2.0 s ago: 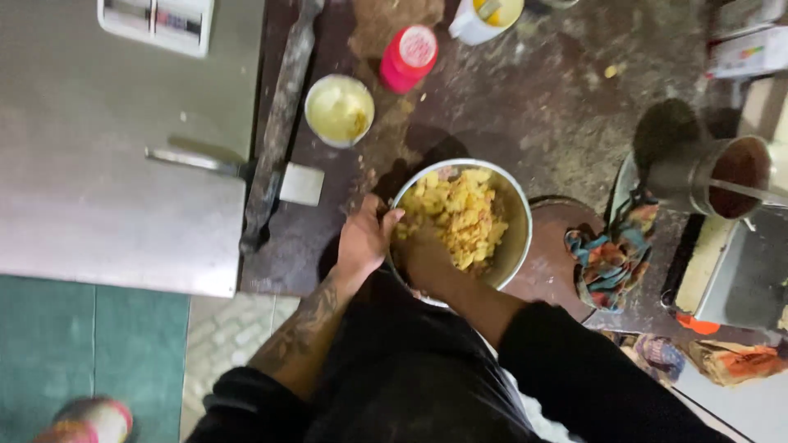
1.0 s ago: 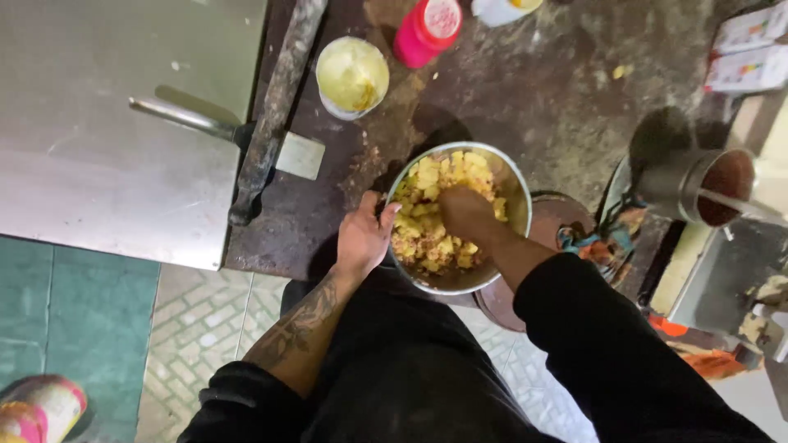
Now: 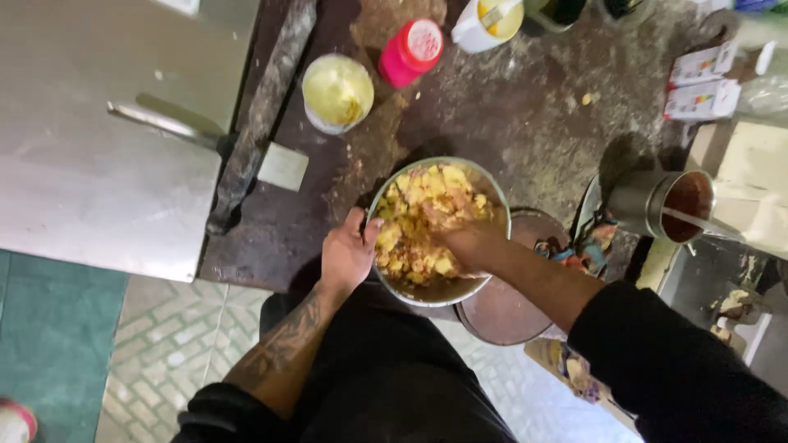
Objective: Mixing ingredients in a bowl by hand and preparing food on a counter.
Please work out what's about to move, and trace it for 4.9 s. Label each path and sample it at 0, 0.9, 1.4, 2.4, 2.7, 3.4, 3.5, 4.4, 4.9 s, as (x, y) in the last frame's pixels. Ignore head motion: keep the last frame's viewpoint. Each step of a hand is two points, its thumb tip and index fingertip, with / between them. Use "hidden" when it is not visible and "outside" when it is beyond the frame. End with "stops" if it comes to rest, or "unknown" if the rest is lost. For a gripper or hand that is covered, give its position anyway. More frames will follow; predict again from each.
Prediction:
yellow potato and meat mixture: (428, 224) (434, 216) (429, 224) (430, 225) (425, 233) (432, 228) (435, 238) (432, 228) (417, 232)
right hand: (455, 255)/(432, 236) (404, 256)/(400, 252) (436, 250)/(441, 248) (426, 246)/(421, 237) (456, 243)/(449, 226) (398, 229)/(399, 225) (406, 238)/(407, 233) (394, 255)/(386, 248) (417, 238)/(418, 243)

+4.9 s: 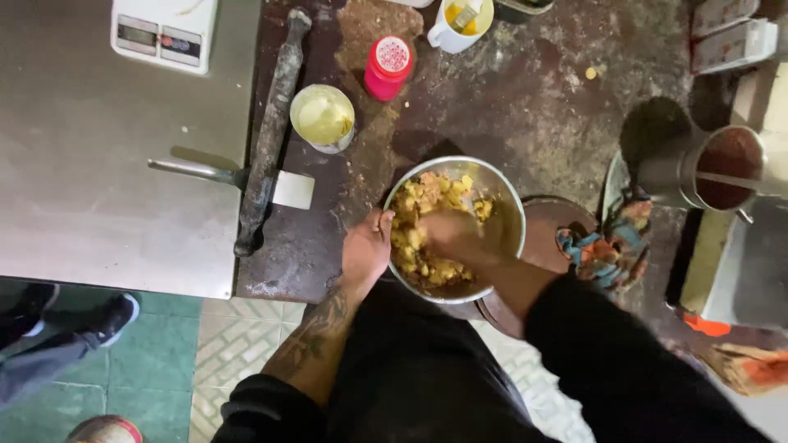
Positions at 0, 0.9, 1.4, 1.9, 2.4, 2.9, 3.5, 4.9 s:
yellow potato and meat mixture: (437, 228) (437, 222) (438, 217) (447, 208) (441, 213) (439, 215) (439, 216) (416, 229)
left hand: (389, 214)/(389, 223) (386, 210)/(379, 218) (384, 212)/(376, 219) (386, 211)/(379, 221) (390, 211)/(379, 222) (392, 211)/(384, 218) (392, 234)/(384, 232) (377, 210)/(381, 188)
right hand: (437, 233)/(440, 238) (463, 225)/(448, 217) (434, 246)/(432, 243) (407, 240)/(411, 241) (432, 212)/(426, 211) (440, 214)/(425, 193) (451, 254)/(451, 252) (439, 217)/(443, 194)

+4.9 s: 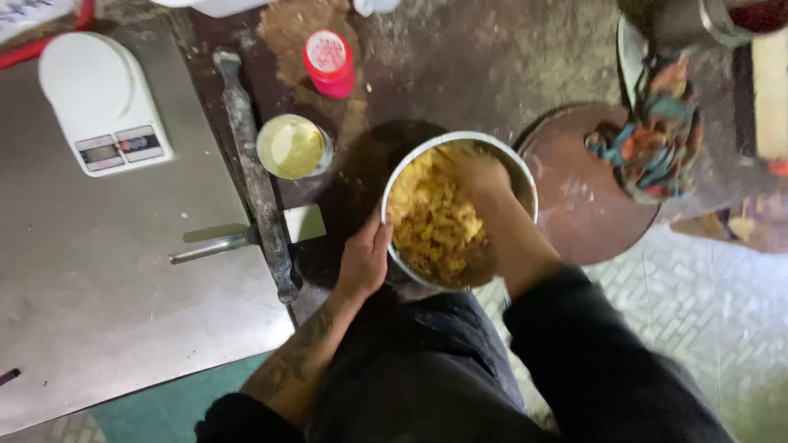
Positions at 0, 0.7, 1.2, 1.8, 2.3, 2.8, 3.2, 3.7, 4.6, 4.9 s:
steel mixing bowl: (459, 210) (446, 211) (457, 184) (456, 195) (443, 175) (445, 187) (446, 198) (454, 215) (462, 208) (466, 213)
yellow potato and meat mixture: (437, 215) (435, 212) (458, 223) (444, 196) (448, 211) (433, 190) (445, 216) (459, 217) (440, 210) (457, 200)
left hand: (385, 225)/(381, 200) (374, 205)/(375, 189) (393, 179)/(395, 169) (388, 199)/(380, 185) (373, 174)/(376, 176) (375, 185)/(378, 193) (377, 192)/(379, 200) (383, 198)/(384, 210) (388, 229)/(394, 234) (392, 230)/(399, 241)
right hand: (455, 195)/(450, 170) (457, 231)/(443, 211) (415, 212)/(418, 200) (456, 227)/(431, 207) (396, 153)/(398, 169) (455, 208)/(441, 203) (416, 160)/(411, 162) (470, 229)/(462, 205) (449, 179)/(428, 196) (429, 234)/(442, 228)

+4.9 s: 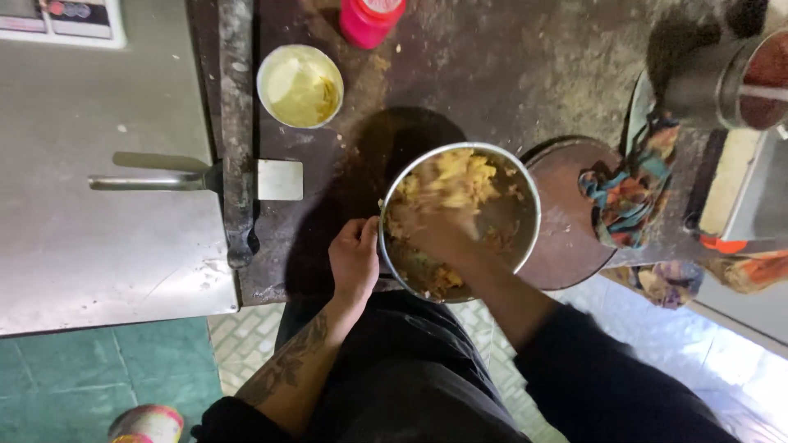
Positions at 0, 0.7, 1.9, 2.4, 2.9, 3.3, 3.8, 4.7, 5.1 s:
steel mixing bowl: (459, 223) (434, 234) (448, 230) (446, 229) (438, 208) (448, 210) (455, 200) (447, 200) (442, 207)
yellow potato and meat mixture: (446, 203) (416, 217) (417, 225) (419, 226) (409, 210) (417, 210) (426, 192) (416, 216) (419, 211)
left hand: (375, 222)/(378, 234) (370, 217)/(363, 185) (380, 208)/(379, 185) (380, 222)/(367, 207) (367, 200)/(366, 168) (370, 198)/(376, 159) (374, 191)/(382, 145) (380, 181)/(382, 146) (381, 244)/(361, 229)
right hand: (409, 232)/(421, 227) (421, 261)/(423, 239) (422, 268)/(421, 270) (452, 212)/(455, 195) (469, 241)/(459, 221) (446, 209)/(440, 200) (396, 225)/(385, 205) (434, 249)/(429, 242) (425, 223)/(413, 215)

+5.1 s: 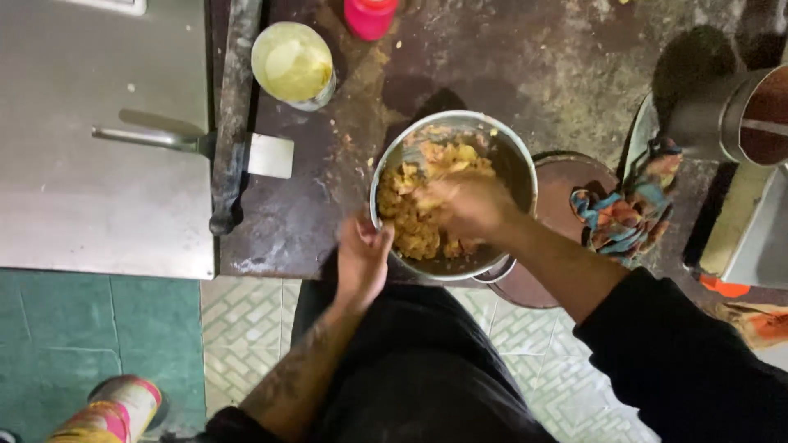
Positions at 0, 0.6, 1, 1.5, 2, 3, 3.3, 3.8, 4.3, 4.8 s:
steel mixing bowl: (453, 196) (444, 199) (455, 206) (466, 211) (476, 210) (469, 208) (462, 201) (453, 188) (450, 186) (467, 207)
yellow potato and meat mixture: (431, 201) (430, 188) (433, 191) (437, 186) (431, 185) (423, 198) (437, 187) (427, 182) (421, 188) (435, 194)
left hand: (391, 223)/(375, 210) (386, 236)/(376, 226) (383, 235)/(376, 221) (378, 222)/(375, 217) (390, 227)/(379, 223) (381, 216)/(372, 211) (380, 214)/(372, 197) (366, 205)/(361, 195) (377, 216)/(370, 218) (385, 252)/(377, 253)
right hand: (436, 212)/(425, 204) (456, 199)/(442, 185) (447, 209)/(423, 198) (440, 246)/(440, 240) (442, 224)/(446, 214) (455, 168)/(460, 163) (422, 248)/(407, 227) (443, 211)/(435, 208) (464, 191)/(465, 185) (485, 213)/(478, 181)

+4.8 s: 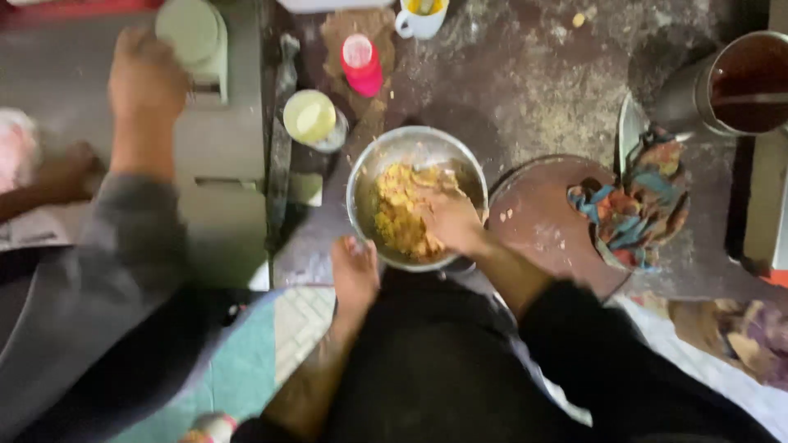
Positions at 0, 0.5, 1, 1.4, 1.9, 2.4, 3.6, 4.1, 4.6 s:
yellow potato and meat mixture: (410, 209) (418, 238) (425, 205) stops
left hand: (369, 255)/(365, 258) (473, 255)/(482, 247) (449, 238)/(451, 225) (422, 229)/(424, 218) (436, 234)/(439, 223) (417, 233)/(411, 219) (417, 215)/(423, 207) (412, 229)/(416, 223) (431, 217)/(437, 202)
right hand: (417, 202)/(413, 181) (508, 208)/(456, 174) (507, 221)/(448, 192) (489, 232)/(433, 199) (475, 222)/(461, 203) (427, 233)/(418, 219) (453, 265)/(435, 250) (454, 242)/(419, 228) (475, 161)/(405, 203)

